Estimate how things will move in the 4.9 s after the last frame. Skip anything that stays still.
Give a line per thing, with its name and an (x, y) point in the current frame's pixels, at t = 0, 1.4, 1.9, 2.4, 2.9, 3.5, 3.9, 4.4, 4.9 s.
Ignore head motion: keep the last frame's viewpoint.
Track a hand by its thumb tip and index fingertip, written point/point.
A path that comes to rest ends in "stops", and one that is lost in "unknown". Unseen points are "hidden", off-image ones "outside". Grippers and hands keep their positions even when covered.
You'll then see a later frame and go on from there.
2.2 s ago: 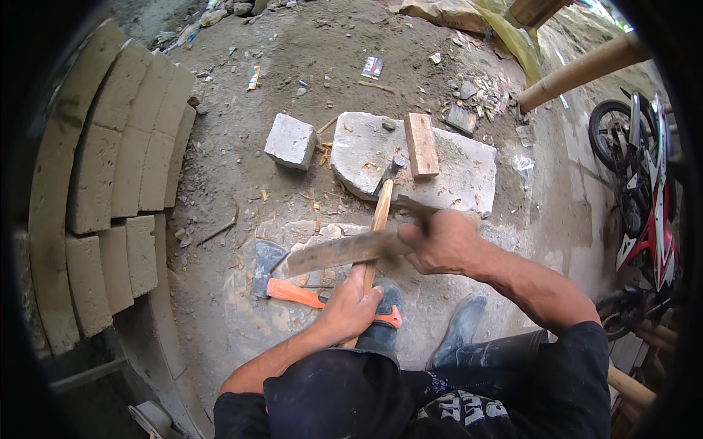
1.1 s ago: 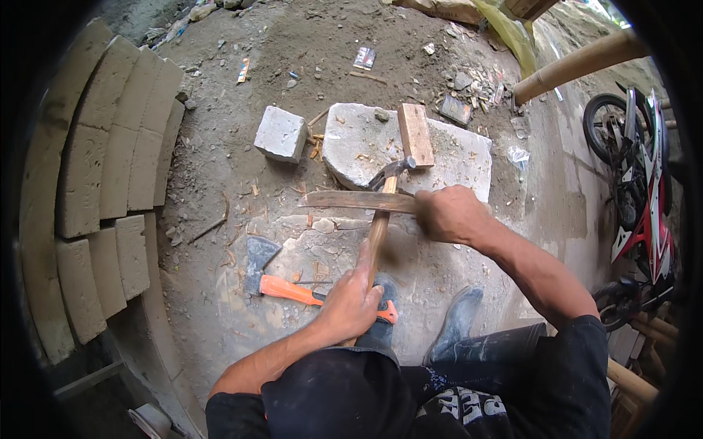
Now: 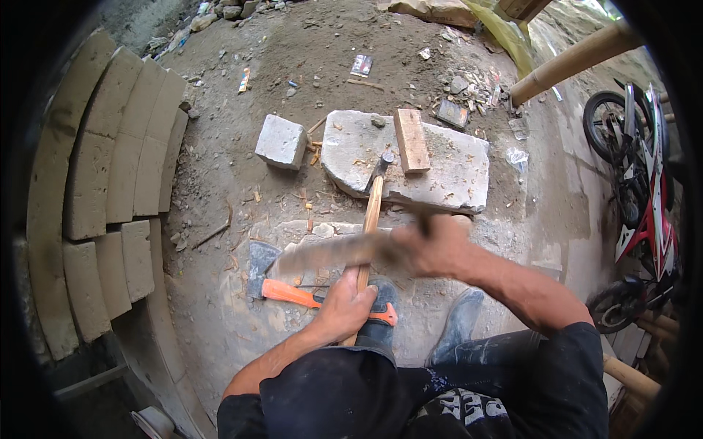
claw hammer with wooden handle: (369, 230) (363, 231) (350, 234) (347, 233) (347, 238) (344, 234) (344, 235) (352, 211) (328, 194)
machete: (349, 250) (366, 195) (340, 244) (335, 247) (341, 226) (345, 192) (353, 184) (433, 180) (428, 194)
left hand: (371, 289)/(355, 247) (368, 291)/(352, 250) (359, 285)/(351, 248) (356, 285)/(344, 245) (354, 284)/(342, 242) (351, 284)/(341, 241) (350, 280)/(344, 241) (354, 195)/(353, 193) (326, 197)/(332, 191)
right hand: (406, 240)/(409, 230) (400, 223)/(408, 212) (384, 246)/(387, 233) (385, 237)/(386, 227) (384, 226)/(386, 216) (384, 204)/(388, 194) (388, 200)/(392, 189) (412, 217)/(428, 211) (400, 218)/(416, 220)

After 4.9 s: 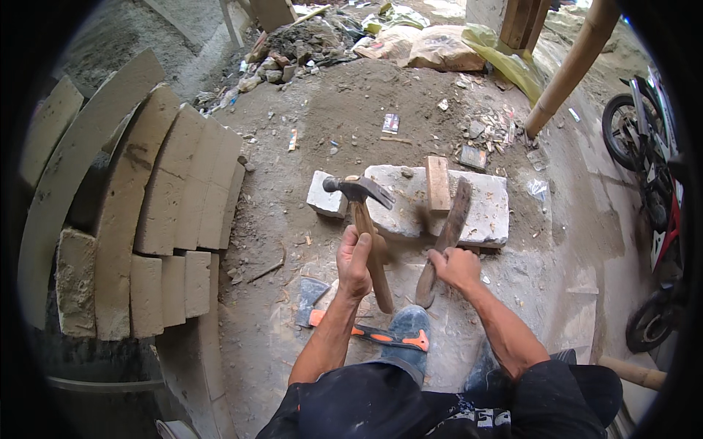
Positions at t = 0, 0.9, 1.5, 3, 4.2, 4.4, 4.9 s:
claw hammer with wooden handle: (366, 233) (357, 240) (366, 246) (348, 184) (422, 147) (417, 149) (429, 153)
machete: (451, 230) (437, 249) (437, 249) (473, 185) (466, 302) (457, 268) (453, 244)
wooden block: (438, 183) (439, 181) hidden (295, 54) stops
left hand: (364, 235)/(369, 231) (367, 254)/(374, 255) (377, 246)/(377, 239) (347, 185)/(363, 158) (394, 56)/(432, 87) (392, 62)/(427, 87) (402, 64)/(436, 79)
right hand: (431, 255)/(447, 257) (428, 209)/(453, 176) (406, 161)/(406, 174) (458, 210)/(460, 223) (502, 205)/(514, 207) (493, 202)/(511, 201) (499, 185)/(508, 187)

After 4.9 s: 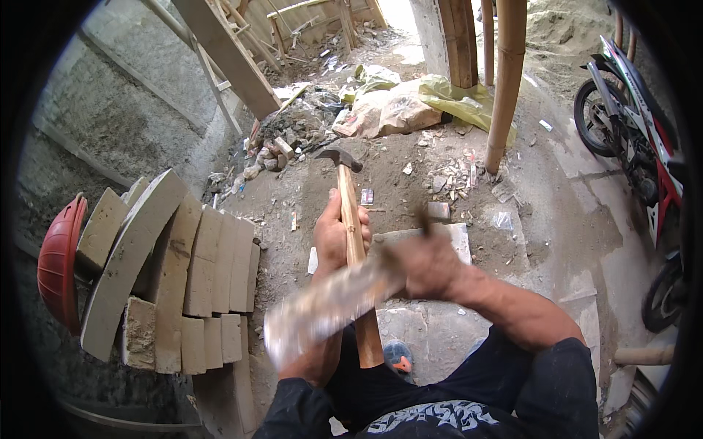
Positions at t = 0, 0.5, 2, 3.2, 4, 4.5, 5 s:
claw hammer with wooden handle: (355, 241) (359, 239) (374, 251) (371, 243) (349, 236) (359, 234) (364, 216)
machete: (343, 299) (347, 286) (371, 212) (405, 182) (424, 189) (408, 203) (431, 201)
left hand: (328, 189)/(354, 189) (335, 191)/(362, 192) (350, 201)/(381, 204) (346, 190)/(373, 182) (327, 188)/(345, 186) (325, 189)/(344, 195) (326, 180)/(346, 178)
right hand: (393, 256)/(401, 255) (394, 241)/(405, 244) (406, 208)/(427, 215) (435, 192)/(451, 203) (431, 213)/(432, 209) (423, 225)/(432, 230) (431, 221)/(437, 229)

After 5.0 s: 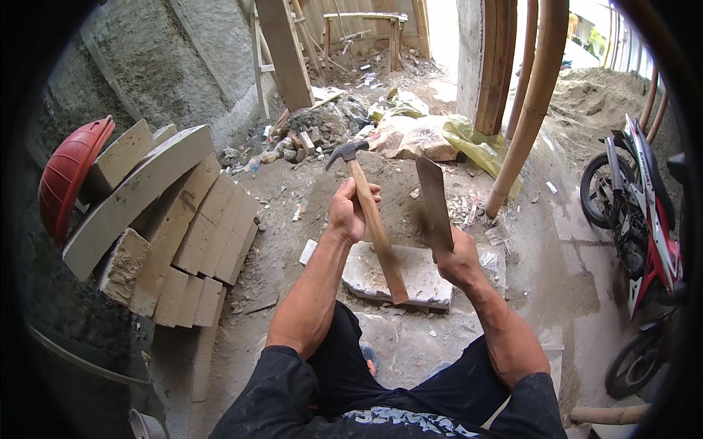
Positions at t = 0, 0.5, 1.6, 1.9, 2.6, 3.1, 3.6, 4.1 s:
claw hammer with wooden handle: (372, 217) (376, 218) (357, 222) (351, 226) (394, 214) (383, 214) (390, 217) (384, 221)
machete: (436, 214) (451, 204) (414, 244) (412, 246) (427, 234) (451, 216) (444, 247) (371, 295)
left hand: (349, 177)/(366, 180) (358, 175)/(362, 174) (318, 174)/(343, 167) (314, 181)/(346, 174) (350, 178)/(391, 184) (375, 177)/(384, 180) (376, 175)/(402, 175) (369, 175)/(391, 194)
right hand: (431, 232)/(434, 242) (439, 226)/(438, 232) (396, 281)/(404, 285) (388, 292)/(389, 279) (399, 269)/(403, 268) (453, 236)/(430, 248) (446, 245)/(450, 244) (413, 267)/(413, 262)

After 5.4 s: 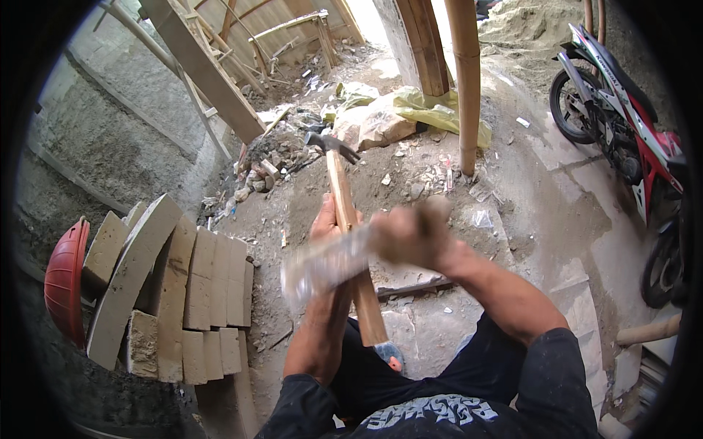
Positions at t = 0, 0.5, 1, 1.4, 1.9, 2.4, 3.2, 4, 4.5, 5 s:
claw hammer with wooden handle: (349, 230) (352, 233) (359, 238) (360, 236) (364, 241) (366, 239) (371, 249) (383, 248) stops
machete: (343, 255) (349, 241) (357, 228) (352, 236) (358, 211) (363, 211) (355, 237) (383, 182) (382, 186) (390, 173)
left hand: (318, 198)/(347, 206) (326, 198)/(350, 203) (320, 199)/(351, 203) (327, 200)/(354, 207) (340, 204)/(365, 210) (339, 206)/(362, 207) (346, 206)/(373, 215) (361, 209)/(385, 219) (370, 208)/(390, 223) (366, 208)/(391, 212)
right hand: (379, 216)/(388, 220) (384, 227)/(389, 227) (384, 219)/(389, 223) (383, 208)/(392, 215) (392, 209)/(396, 214) (392, 205)/(397, 214) (394, 198)/(398, 206) (405, 186)/(407, 197) (412, 180)/(417, 189) (422, 180)/(424, 180)

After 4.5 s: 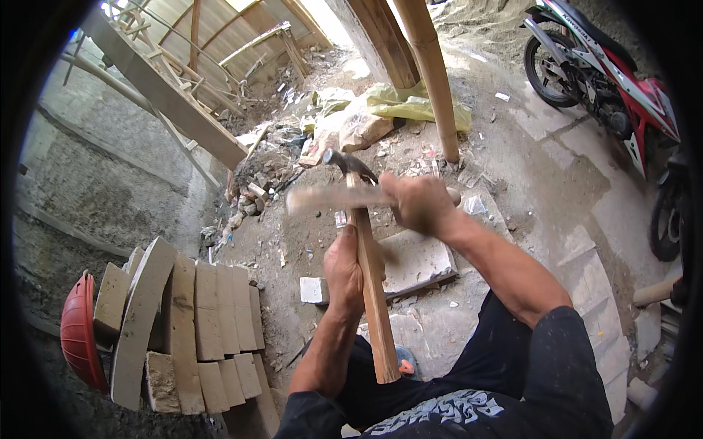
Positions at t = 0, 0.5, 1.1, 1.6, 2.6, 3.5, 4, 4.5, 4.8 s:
claw hammer with wooden handle: (368, 261) (367, 258) (347, 249) (339, 243) (363, 259) (362, 260) (358, 264) (361, 267) (363, 259)
machete: (354, 198) (361, 182) (351, 242) (345, 282) (347, 200) (342, 230) (338, 253) (333, 254) (338, 210)
left hand: (343, 224)/(368, 235) (340, 224)/(367, 223) (329, 223)/(332, 207) (305, 218)/(333, 212) (331, 229)/(357, 230) (336, 232)/(361, 237) (322, 230)/(356, 235) (331, 231)/(360, 232) (336, 232)/(357, 232)
right hand: (383, 186)/(390, 194) (396, 183)/(398, 182) (391, 229)/(389, 223) (375, 251)/(380, 249) (371, 201)/(383, 207) (377, 197)/(387, 203) (372, 215)/(381, 219) (374, 211)/(382, 218) (370, 202)/(382, 205)

